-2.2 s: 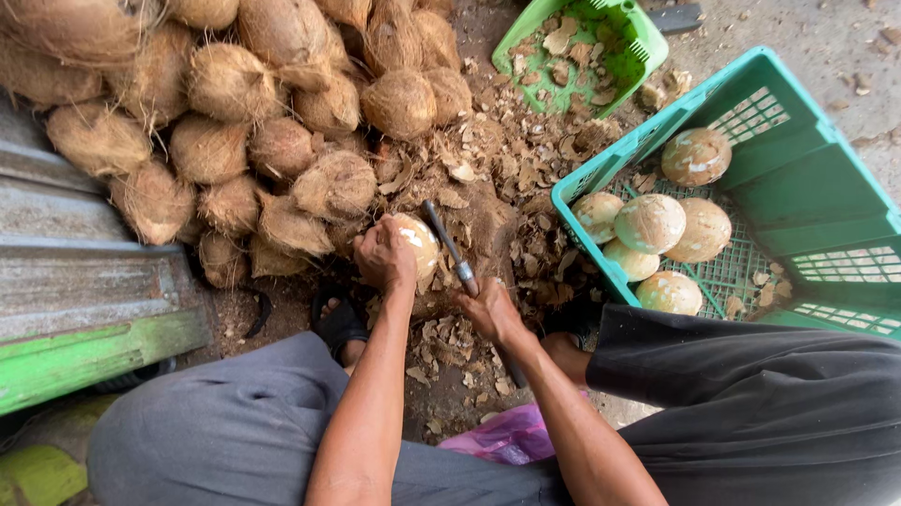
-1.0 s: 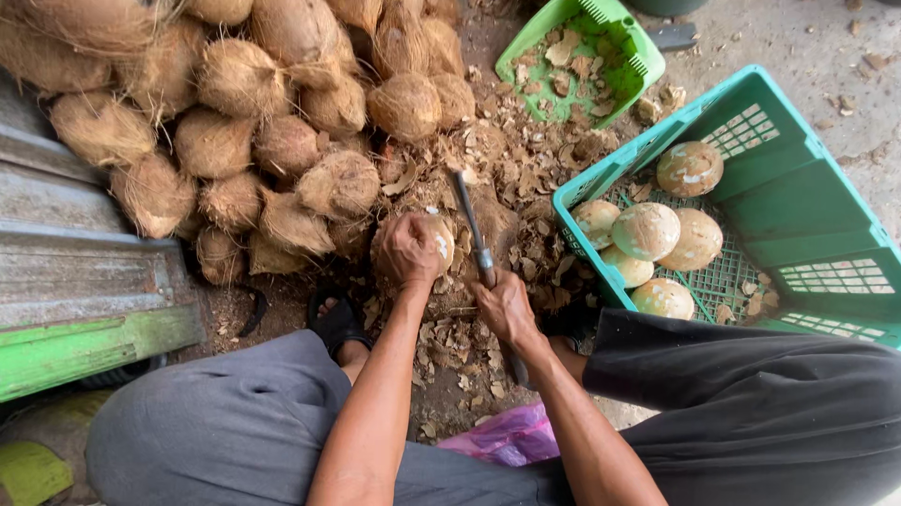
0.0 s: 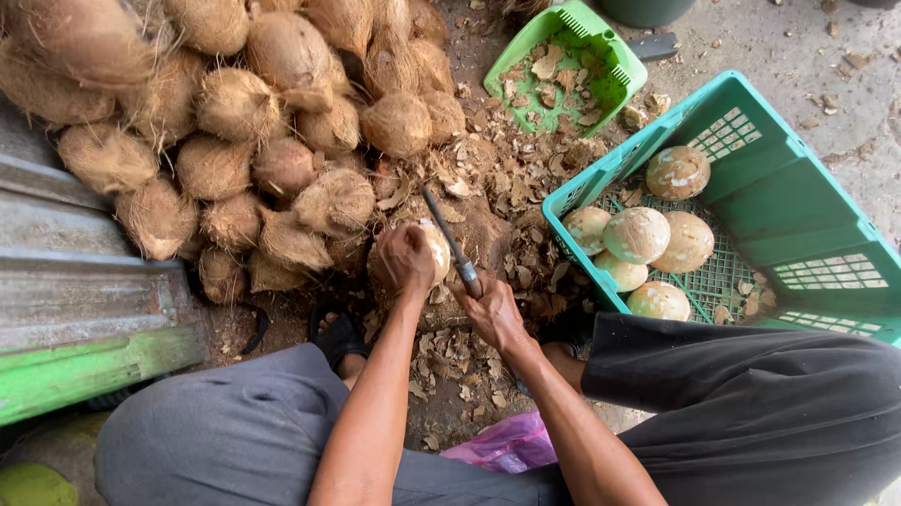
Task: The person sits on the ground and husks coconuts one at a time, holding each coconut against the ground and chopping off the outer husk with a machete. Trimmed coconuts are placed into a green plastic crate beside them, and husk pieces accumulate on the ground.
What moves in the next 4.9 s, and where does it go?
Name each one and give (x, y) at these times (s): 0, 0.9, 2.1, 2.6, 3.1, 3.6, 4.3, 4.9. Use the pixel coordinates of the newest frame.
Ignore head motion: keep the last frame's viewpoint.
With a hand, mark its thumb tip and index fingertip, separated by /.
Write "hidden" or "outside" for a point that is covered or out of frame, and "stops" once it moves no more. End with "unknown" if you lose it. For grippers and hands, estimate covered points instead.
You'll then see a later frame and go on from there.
machete with dark handle: (466, 271) (470, 273) (471, 267) (476, 251) (472, 288) (454, 293) (474, 263) (479, 253)
pale partly shelled coconut: (422, 253) (425, 258) (411, 258) (405, 264) (413, 263) (415, 266) (409, 260) (404, 259)
left hand: (412, 225)/(415, 245) (420, 231)/(422, 244) (415, 228)/(401, 214) (402, 234)/(388, 236) (384, 235)/(391, 251) (379, 241)/(380, 246) (403, 230)/(373, 228) (425, 246)/(393, 228)
right hand: (460, 288)/(473, 302) (463, 299)/(479, 313) (459, 295)/(475, 305) (461, 281)/(467, 293) (465, 303)/(477, 318) (461, 309)/(466, 313) (456, 289)/(478, 300) (463, 277)/(474, 279)

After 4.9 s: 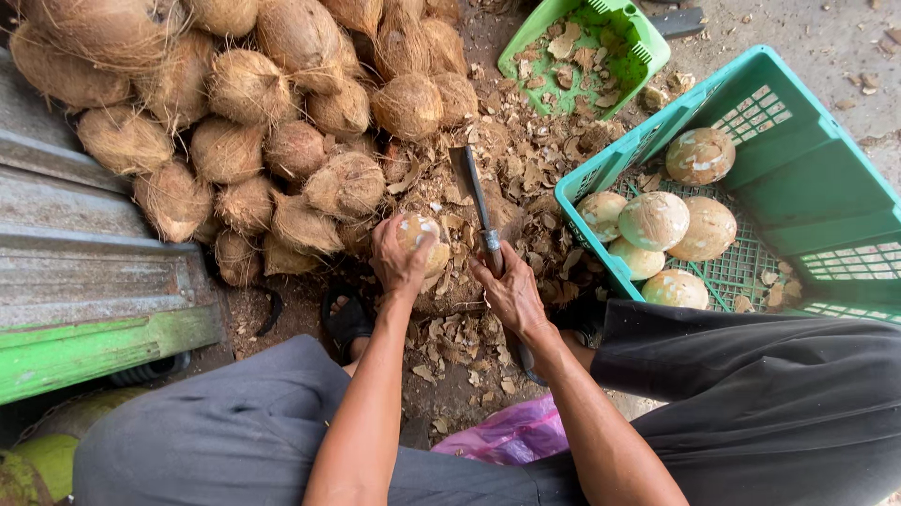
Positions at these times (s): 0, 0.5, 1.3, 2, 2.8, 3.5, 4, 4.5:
machete with dark handle: (490, 239) (479, 277) (482, 263) (485, 261) (479, 265) (491, 266) (482, 254) (472, 272)
pale partly shelled coconut: (415, 245) (432, 241) (435, 238) (436, 240) (434, 246) (425, 242) (421, 247) (425, 253)
left hand: (435, 232)/(404, 214) (411, 214)/(421, 231) (417, 204)/(421, 221) (423, 219)/(421, 224) (420, 209)/(419, 215) (415, 209)/(415, 215) (409, 220)/(412, 229) (416, 223)/(418, 224)
right hand: (472, 263)/(485, 266) (475, 289)/(488, 293) (474, 277)/(487, 293) (476, 279)/(482, 291) (472, 283)/(491, 298) (483, 286)/(509, 295) (468, 277)/(485, 291) (463, 294)/(471, 309)

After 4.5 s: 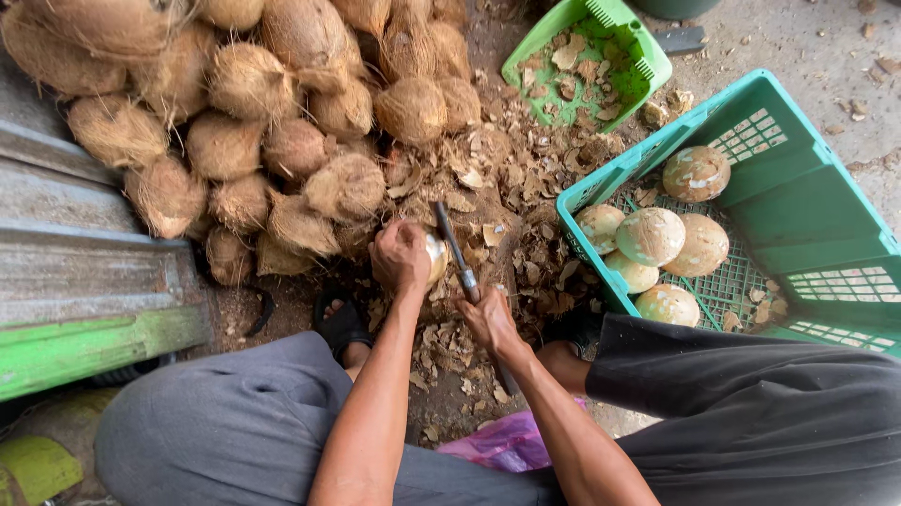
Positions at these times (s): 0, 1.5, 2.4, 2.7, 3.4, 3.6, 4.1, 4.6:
machete with dark handle: (467, 278) (462, 264) (485, 256) (453, 285) (459, 279) (450, 278) (467, 265) (458, 272)
left hand: (413, 226)/(415, 228) (437, 248)/(391, 227) (407, 215)/(406, 221) (388, 218)/(407, 231) (388, 225)/(402, 233) (388, 223)/(402, 236) (393, 216)/(394, 222) (389, 218)/(391, 233)
right hand: (458, 299)/(466, 315) (453, 290)/(472, 302) (473, 274)/(481, 290) (453, 296)/(463, 308) (455, 291)/(466, 306) (451, 290)/(460, 309) (460, 283)/(471, 299) (453, 286)/(459, 300)

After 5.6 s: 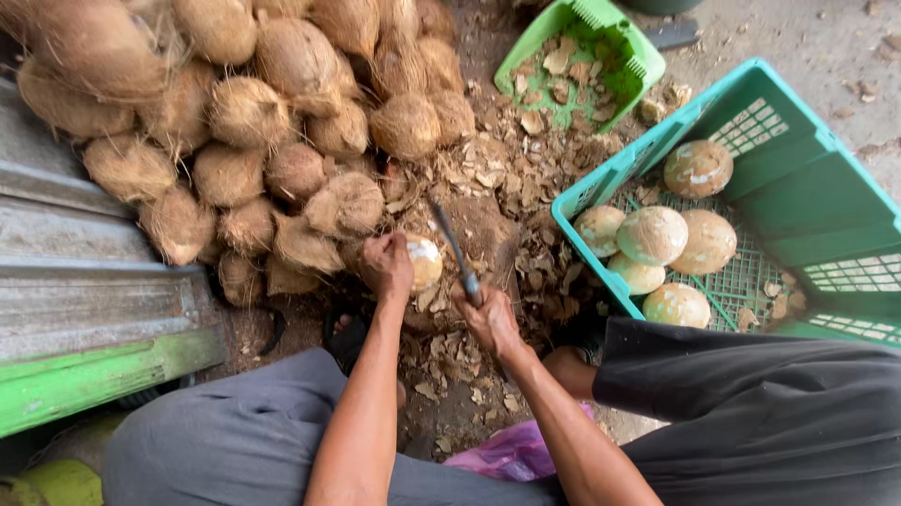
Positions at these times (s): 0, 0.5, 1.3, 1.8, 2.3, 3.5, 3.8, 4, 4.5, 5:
machete with dark handle: (469, 281) (462, 285) (463, 284) (462, 279) (471, 272) (490, 281) (479, 285) (480, 280) (474, 288) (490, 262)
left hand: (400, 228)/(402, 241) (393, 230)/(400, 246) (423, 241)/(406, 240) (410, 241)/(400, 242) (428, 243)/(403, 234) (408, 234)/(401, 256) (406, 234)/(398, 256) (410, 233)/(397, 253) (409, 234)/(402, 258) (432, 253)/(411, 236)
right hand: (461, 294)/(474, 314) (452, 309)/(463, 321) (455, 311)/(460, 310) (466, 303)/(467, 312) (462, 295)/(475, 305) (485, 303)/(488, 309) (479, 309)/(490, 320) (477, 301)/(486, 310) (466, 310)/(488, 322) (473, 283)/(495, 302)

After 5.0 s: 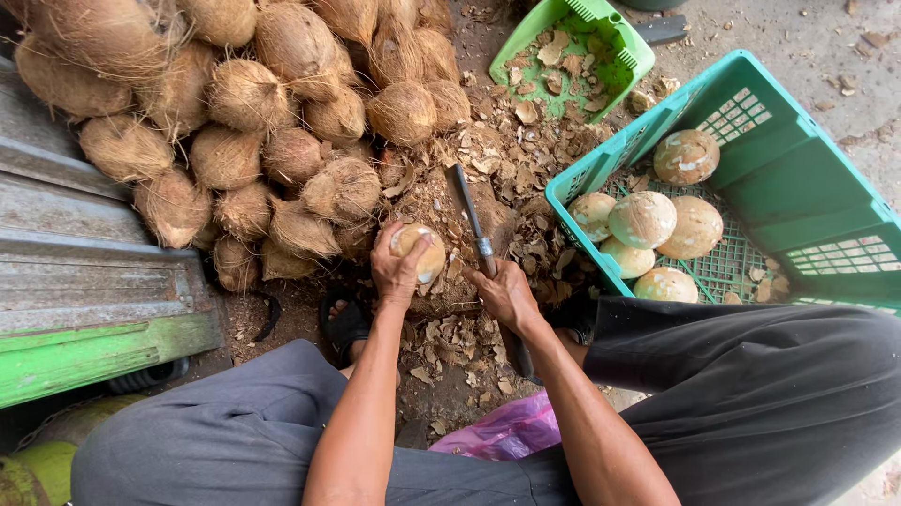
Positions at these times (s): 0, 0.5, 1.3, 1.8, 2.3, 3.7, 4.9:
machete with dark handle: (484, 247) (479, 271) (484, 266) (480, 247) (471, 246) (466, 274) (471, 268)
left hand: (427, 238)/(406, 222) (401, 222)/(408, 229) (407, 221)/(416, 234) (442, 238)/(406, 226) (430, 251)/(396, 224) (400, 226)/(412, 241) (395, 229)/(401, 229)
right hand: (468, 269)/(489, 287) (479, 289)/(488, 305) (479, 279)/(490, 292) (471, 272)/(479, 287) (455, 266)/(478, 285) (470, 287)/(477, 303) (478, 288)/(484, 301)

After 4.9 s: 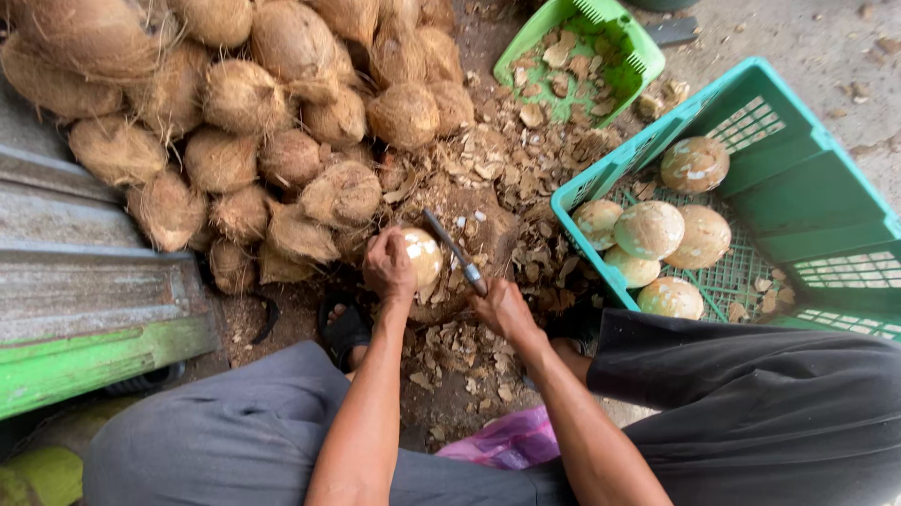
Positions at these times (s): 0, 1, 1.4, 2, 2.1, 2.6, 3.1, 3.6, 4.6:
machete with dark handle: (472, 271) (474, 257) (477, 253) (458, 271) (455, 276) (463, 271) (454, 256) (452, 255) (460, 267)
pale partly shelled coconut: (414, 257) (412, 258) (399, 260) (401, 260) (400, 255) (414, 256) (411, 288) (414, 264) (408, 247)
left hand: (394, 231)/(400, 230) (437, 249)/(409, 232) (390, 231)/(390, 234) (395, 228)/(393, 236) (382, 221)/(383, 237) (408, 220)/(397, 242) (429, 309)/(403, 259) (432, 286)/(408, 238) (434, 279)/(387, 218)
right hand: (478, 292)/(484, 305) (470, 280)/(475, 295) (467, 276)/(479, 292) (452, 289)/(470, 307) (449, 292)/(458, 306) (459, 289)/(468, 308) (452, 281)/(461, 291) (455, 282)/(460, 288) (456, 286)/(472, 296)

